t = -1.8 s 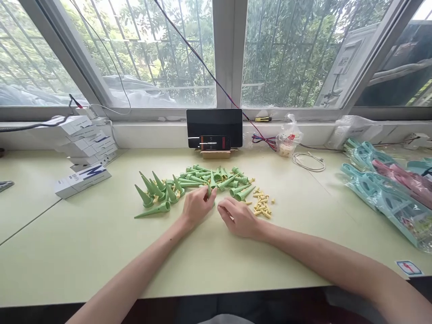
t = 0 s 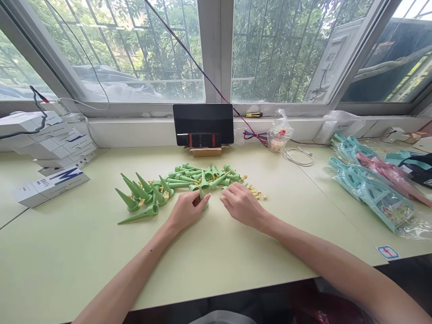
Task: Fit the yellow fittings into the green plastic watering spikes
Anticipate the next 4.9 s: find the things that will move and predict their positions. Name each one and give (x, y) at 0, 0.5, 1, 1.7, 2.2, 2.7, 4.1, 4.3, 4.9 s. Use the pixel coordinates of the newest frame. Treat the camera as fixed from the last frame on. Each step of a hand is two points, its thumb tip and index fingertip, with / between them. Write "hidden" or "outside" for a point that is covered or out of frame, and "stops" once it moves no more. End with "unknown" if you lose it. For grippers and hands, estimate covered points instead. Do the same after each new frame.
green plastic watering spike: (203, 195) (203, 195) (203, 195) (203, 197) (203, 196) (203, 196) (205, 201) stops
small yellow fitting: hidden hidden (236, 202) (216, 216) hidden hidden (215, 206) stops
right hand: (222, 198)/(224, 201) (238, 197)/(248, 201) (238, 202)/(245, 207) (218, 217)/(226, 224) (220, 216)/(225, 222) (222, 214)/(226, 222) (224, 209)/(215, 210) stops

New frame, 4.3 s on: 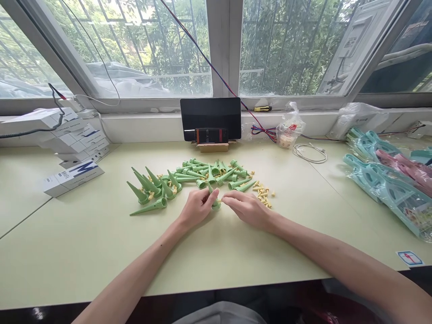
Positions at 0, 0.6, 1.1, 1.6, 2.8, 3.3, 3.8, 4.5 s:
left hand: (218, 191)/(208, 205) (219, 192)/(207, 206) (220, 194)/(209, 207) (220, 197)/(211, 209) (223, 199)/(217, 209) (223, 199)/(220, 202) stops
right hand: (230, 204)/(222, 205) (231, 202)/(224, 205) (231, 202)/(226, 205) (231, 204)/(227, 207) (232, 204)/(230, 209) (229, 204)/(228, 206) (229, 201)/(226, 200) (229, 201)/(229, 205)

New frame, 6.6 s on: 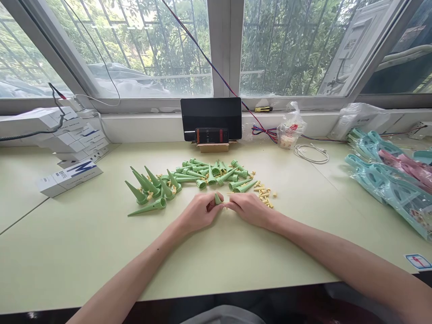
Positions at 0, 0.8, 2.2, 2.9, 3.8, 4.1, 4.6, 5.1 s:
left hand: (224, 205)/(221, 208) (222, 203)/(220, 207) (219, 208)/(221, 209) (219, 208)/(221, 208) (221, 211)/(213, 213) (222, 211)/(214, 214) (222, 203)/(220, 208) (222, 205)/(220, 209)
right hand: (225, 204)/(236, 210) (228, 207)/(227, 204) (228, 208)/(227, 206) (228, 207)/(227, 207) (230, 203)/(227, 207) (230, 202)/(226, 201) (229, 201)/(225, 196) (230, 203)/(230, 205)

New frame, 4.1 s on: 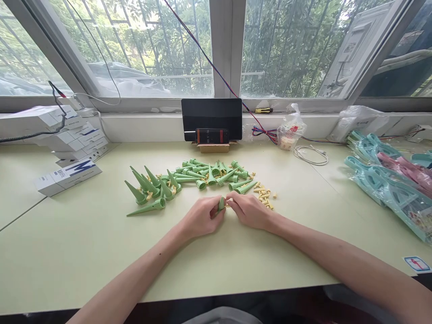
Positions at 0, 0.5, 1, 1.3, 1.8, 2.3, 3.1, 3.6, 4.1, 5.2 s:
left hand: (221, 212)/(214, 215) (222, 204)/(220, 209) (222, 206)/(220, 210) (221, 207)/(219, 211) (222, 207)/(221, 211) (223, 208)/(223, 210) (222, 208)/(222, 211) (223, 206)/(222, 208) (223, 205)/(223, 205) (223, 210)/(221, 210)
right hand: (230, 203)/(225, 202) (229, 202)/(225, 197) (230, 204)/(229, 205) (230, 205)/(230, 208) (232, 206)/(233, 211) (232, 206)/(234, 212) (232, 205)/(236, 212) (227, 205)/(230, 207) (227, 208)/(227, 203) (226, 208)/(228, 208)

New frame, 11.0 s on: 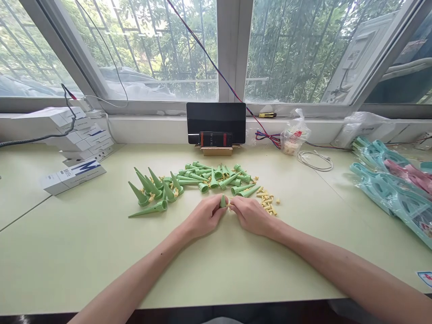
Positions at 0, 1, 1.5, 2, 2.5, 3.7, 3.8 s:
left hand: (224, 207)/(223, 212) (227, 207)/(223, 211) (228, 211)/(225, 214) (228, 210)/(225, 216) (230, 209)/(225, 212) (227, 207)/(231, 208) (226, 206)/(232, 206)
right hand: (233, 207)/(235, 214) (231, 209)/(233, 208) (234, 206)/(238, 215) (234, 202)/(237, 213) (233, 209)/(227, 207) (234, 207)/(235, 212) (234, 206)/(235, 213)

